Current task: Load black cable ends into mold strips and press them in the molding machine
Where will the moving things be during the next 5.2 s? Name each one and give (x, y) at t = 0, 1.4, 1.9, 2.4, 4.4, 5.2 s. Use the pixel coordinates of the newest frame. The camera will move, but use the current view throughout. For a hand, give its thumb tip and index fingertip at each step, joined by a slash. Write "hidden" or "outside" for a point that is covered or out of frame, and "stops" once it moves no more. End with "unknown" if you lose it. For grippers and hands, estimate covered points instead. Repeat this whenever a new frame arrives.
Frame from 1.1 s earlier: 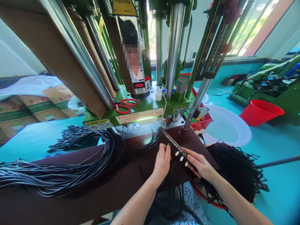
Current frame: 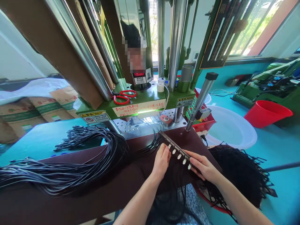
metal mold strip: hidden hidden hidden hidden (165, 120) (173, 128)
small bunch of black cables with metal tips: (175, 184) (169, 158) stops
small bunch of black cables with molded ends: (153, 143) (155, 134) (157, 130) (156, 130) (161, 132) (71, 134)
left hand: (170, 146)/(168, 153) (152, 135)/(151, 135) (157, 138)/(155, 139) (155, 138)/(154, 139) (159, 120)/(161, 124) (48, 121)/(61, 129)
right hand: (190, 158)/(182, 151) (192, 159)/(191, 156) (148, 108)/(148, 105) (144, 109)/(144, 107) (162, 103)/(160, 107) (189, 128)/(189, 128)

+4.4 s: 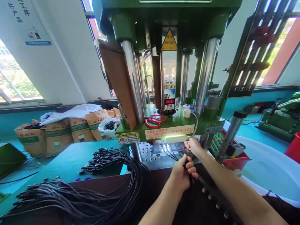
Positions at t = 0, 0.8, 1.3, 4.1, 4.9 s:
metal mold strip: (188, 152) (200, 163) (213, 175) hidden hidden
small bunch of black cables with metal tips: (203, 208) (203, 208) (203, 208) (177, 168) (178, 170)
small bunch of black cables with molded ends: (185, 166) (104, 159) (126, 157) hidden hidden
left hand: (185, 153)/(189, 158) (95, 146)/(101, 155) unknown
right hand: (184, 133)/(182, 136) (221, 165)/(219, 165) (234, 194)/(229, 184) (176, 143)/(176, 143) (173, 142)/(171, 141)

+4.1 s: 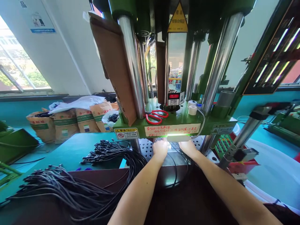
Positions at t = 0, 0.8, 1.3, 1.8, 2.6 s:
left hand: (164, 142)/(166, 142) (167, 142)/(169, 141) (167, 142)/(168, 140) (167, 142)/(168, 140) (173, 143)/(171, 140)
right hand: (178, 141)/(178, 141) (175, 140)/(173, 139) (172, 139)/(169, 139) unknown

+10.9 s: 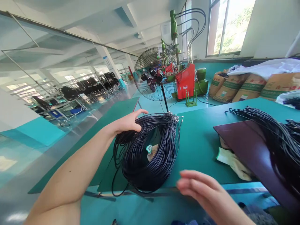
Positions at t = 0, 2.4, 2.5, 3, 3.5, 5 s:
thick bundle of black cables with metal tips: (136, 128) (221, 149) (234, 163) (272, 161) outside (276, 160)
left hand: (139, 129)/(148, 115) (167, 181)/(170, 149) (178, 155)/(179, 127) outside outside outside
right hand: (188, 178)/(181, 172) (210, 139)/(209, 140) (219, 157)/(217, 157) (234, 168)/(236, 150) unknown

